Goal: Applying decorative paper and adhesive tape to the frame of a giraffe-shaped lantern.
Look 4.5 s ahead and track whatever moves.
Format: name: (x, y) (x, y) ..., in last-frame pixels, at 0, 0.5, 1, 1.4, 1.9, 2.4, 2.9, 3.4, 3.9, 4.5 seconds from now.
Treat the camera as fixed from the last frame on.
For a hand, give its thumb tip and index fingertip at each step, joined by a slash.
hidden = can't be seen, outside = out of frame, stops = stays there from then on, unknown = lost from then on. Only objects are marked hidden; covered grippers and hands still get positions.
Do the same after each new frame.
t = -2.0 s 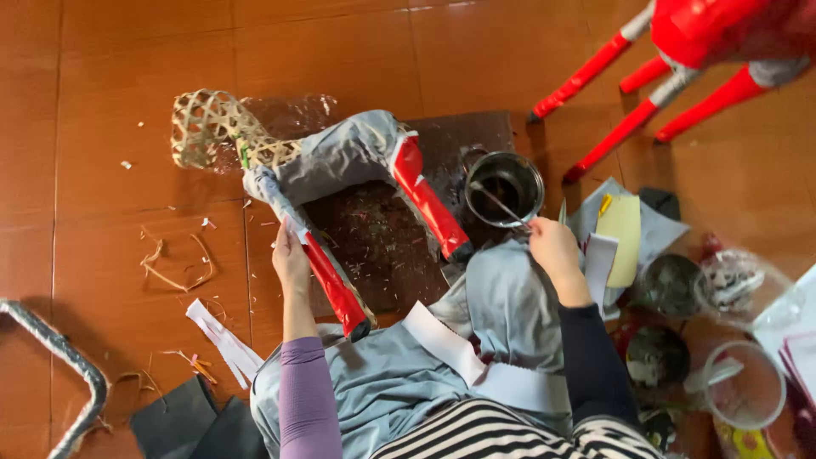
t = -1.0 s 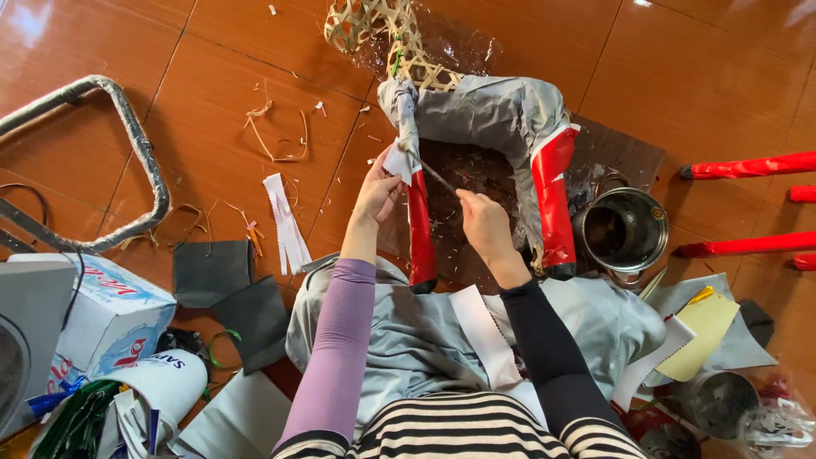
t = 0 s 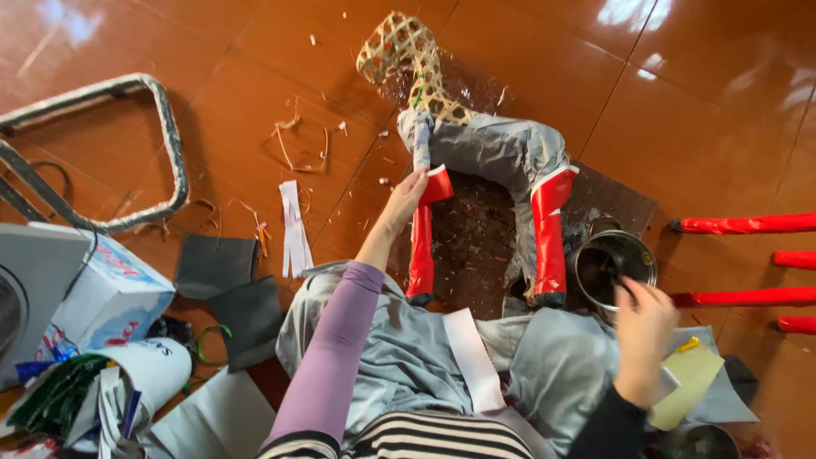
giraffe-shaped bamboo lantern frame: (474, 147) (464, 128) (445, 121) (441, 113) (459, 133) (480, 146) (448, 79) (377, 133) (364, 127) (364, 127)
thin glue applicator stick: (615, 274) (581, 254) stops
left hand: (427, 176)/(431, 167) (401, 155)/(420, 154) (414, 171)/(397, 161) (409, 183)/(373, 158) (385, 227)/(376, 219) (420, 253)/(419, 248) (361, 246)/(393, 239) (445, 243)/(431, 212) (347, 267)/(350, 251) (272, 287)/(271, 276)
right hand: (621, 289)/(628, 281) (430, 177)/(429, 182) (435, 178)/(435, 176) (390, 146)/(387, 149) (425, 231)/(411, 230) (439, 231)/(443, 215) (511, 282)/(483, 251) (474, 297)/(467, 293) (448, 310)/(445, 318) (402, 388)/(388, 365)

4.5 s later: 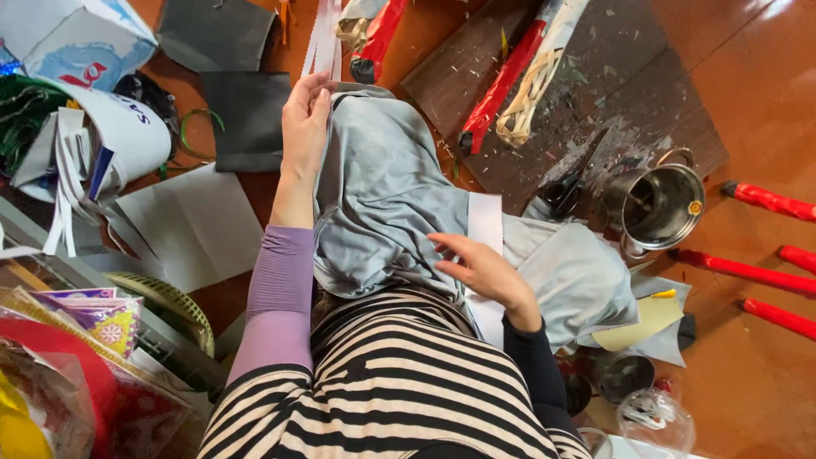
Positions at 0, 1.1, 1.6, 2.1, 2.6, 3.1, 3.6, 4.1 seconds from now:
giraffe-shaped bamboo lantern frame: (478, 13) (478, 13) outside (559, 14) stops
black paper square: (247, 120) (298, 113) (260, 121) (401, 217) (423, 215) (436, 216) stops
left hand: (326, 90)/(328, 75) (263, 118)/(220, 111) (225, 141)/(221, 128) (401, 206)/(409, 179) (425, 193)/(433, 181) (433, 183)/(428, 184) (447, 184)/(441, 188) (440, 188)/(430, 190)
right hand: (435, 270)/(426, 240) (514, 184)/(505, 173) (556, 143)/(559, 122) (488, 231)/(460, 225) (488, 227)/(489, 212) (498, 215)/(500, 212) (486, 218)/(484, 214) (500, 212)/(504, 199)

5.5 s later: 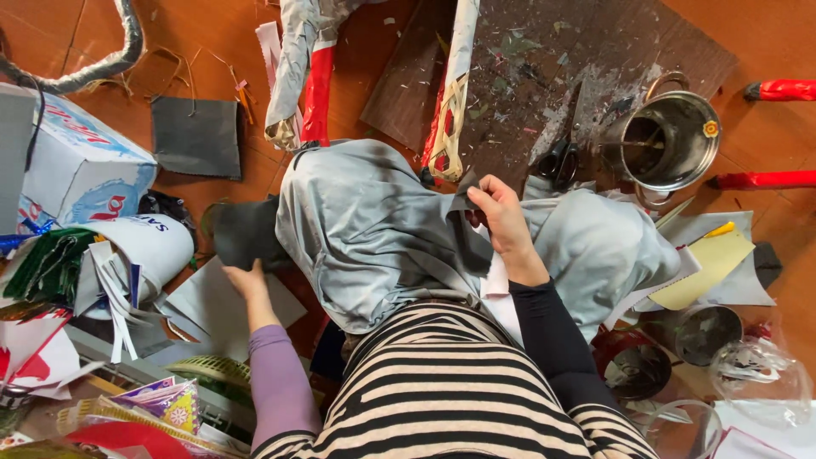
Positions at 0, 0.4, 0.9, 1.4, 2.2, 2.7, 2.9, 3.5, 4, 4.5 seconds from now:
giraffe-shaped bamboo lantern frame: (395, 10) (395, 10) (395, 10) (395, 10) (395, 10) (397, 13) (402, 13) (407, 6) outside outside
black paper square: (469, 227) (453, 233) (446, 188) (445, 184) (432, 158) (440, 159) (445, 163) (456, 177) (442, 180) (441, 181)
left hand: (257, 253)/(221, 255) (386, 228)/(373, 183) (418, 193)/(431, 189) (404, 175)/(425, 173) (435, 178)/(430, 157) (443, 149)/(441, 139) (446, 140)/(439, 130) (463, 149)/(459, 134) (455, 141)/(461, 140) (435, 132)/(451, 127)
right hand: (472, 189)/(476, 198) (463, 184)/(461, 195) (488, 189)/(486, 176) (499, 183)/(502, 163) (458, 157)/(464, 152) (457, 146)/(464, 145) (453, 143)/(459, 146) (466, 216)/(463, 206) (468, 138)/(484, 110) (429, 108)/(459, 62)

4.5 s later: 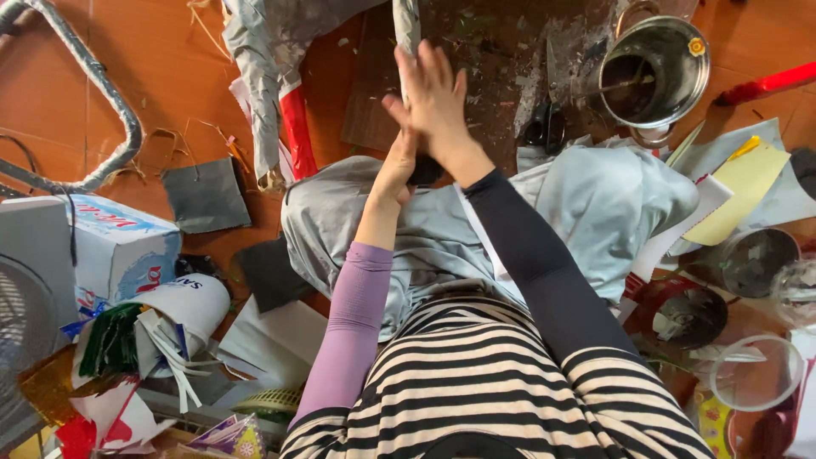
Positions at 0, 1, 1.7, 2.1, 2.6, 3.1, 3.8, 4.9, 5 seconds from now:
giraffe-shaped bamboo lantern frame: (325, 13) outside outside outside (304, 8) (313, 14) (333, 24) (340, 9) (341, 2)
long red paper strip with white back: (482, 236) (704, 115) (670, 137) (671, 141) (483, 140) (495, 134) (524, 122) (537, 120) (539, 118)
black paper square: (425, 168) (409, 168) (417, 166) (423, 160) (398, 175) (410, 177) (435, 175) hidden hidden
left hand: (399, 124)/(421, 113) (426, 142)/(425, 121) (432, 140)/(429, 122) (432, 125)/(430, 126) (347, 150)/(366, 145) (397, 165)/(399, 156) (405, 149)/(409, 142) (456, 166)/(418, 125) (457, 164)/(433, 129)
right hand: (386, 103)/(398, 50) (680, 35)/(686, 37) (594, 72)/(589, 68) (563, 75)/(556, 51) (416, 166)/(394, 150) (415, 166)/(394, 149) (459, 156)/(454, 159) (453, 153)/(453, 145) (457, 151)/(455, 149)

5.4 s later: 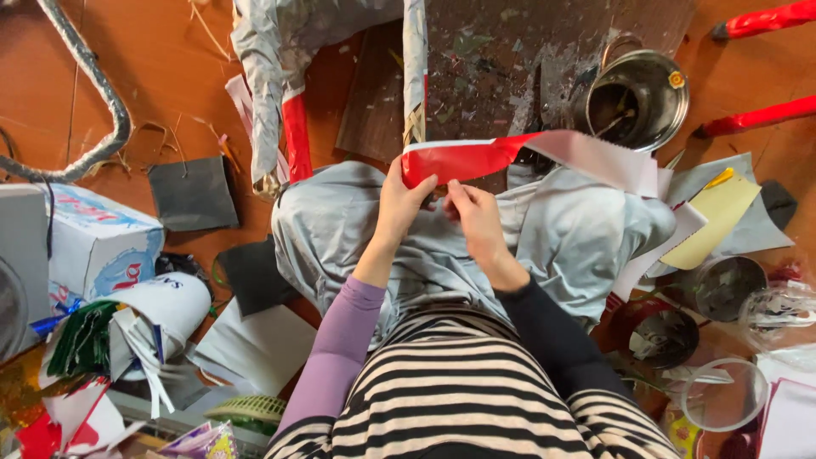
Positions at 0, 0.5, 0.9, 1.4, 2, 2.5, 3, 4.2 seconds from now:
giraffe-shaped bamboo lantern frame: (338, 15) (343, 10) (349, 13) (351, 6) (339, 6) stops
long red paper strip with white back: (525, 143) (537, 156) (470, 142) (390, 139) (495, 132) (479, 120) (433, 120) (411, 116)
black paper square: hidden (430, 196) (425, 201) (425, 202) (414, 201) (417, 202) (413, 207) (408, 214)
left hand: (435, 176)/(420, 156) (413, 164)/(428, 156) (400, 174)/(355, 144) (374, 148)/(365, 140) (424, 151)/(407, 137) (418, 160)/(404, 143) (400, 143)/(342, 111) (418, 150)/(399, 124)
right hand: (453, 183)/(448, 197) (412, 153)/(409, 150) (411, 161)/(408, 145) (409, 163)/(407, 139) (440, 150)/(434, 156) (421, 146)/(414, 144) (404, 144)/(401, 126) (410, 124)/(414, 129)

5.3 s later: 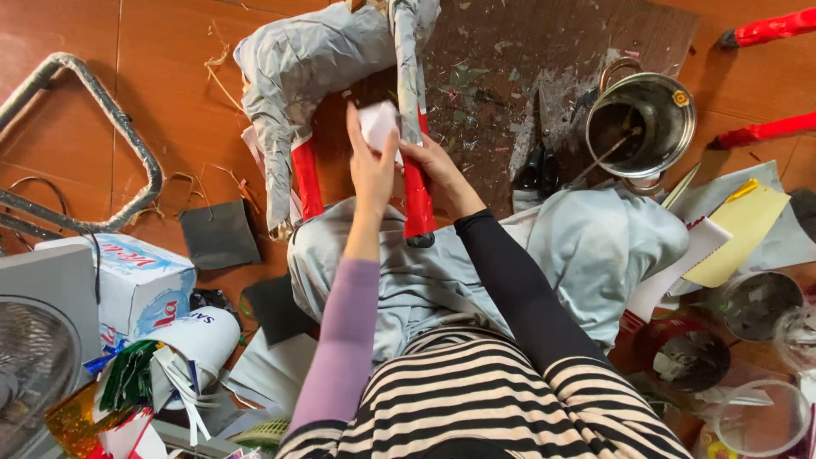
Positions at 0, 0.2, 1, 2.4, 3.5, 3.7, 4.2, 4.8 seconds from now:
giraffe-shaped bamboo lantern frame: (338, 54) (340, 54) (325, 40) (323, 36) (287, 32) (309, 39) (303, 40) (312, 41)
thin glue applicator stick: (603, 156) (603, 156) (603, 156) (603, 156) (652, 139) (660, 136) (613, 142) (347, 156)
long red paper strip with white back: (398, 147) (381, 128) (422, 132) (420, 108) (392, 112) (396, 123) (402, 123) (413, 128)
black paper square: (420, 238) (418, 242) (410, 234) (409, 237) (408, 223) (408, 225) (413, 222) (434, 230)
left hand: (393, 133)/(354, 106) (366, 85)/(312, 46) (420, 141)/(394, 116) (418, 116)/(391, 87) (375, 55)/(377, 38) (383, 58)/(386, 43) (385, 66)/(387, 42) (401, 93)/(392, 45)
right hand: (402, 139)/(396, 129) (403, 143)/(408, 124) (433, 136)/(430, 152) (429, 107)/(423, 122) (546, 118)/(552, 108) (604, 159)/(615, 129) (591, 177)/(587, 158) (448, 140)/(440, 125)

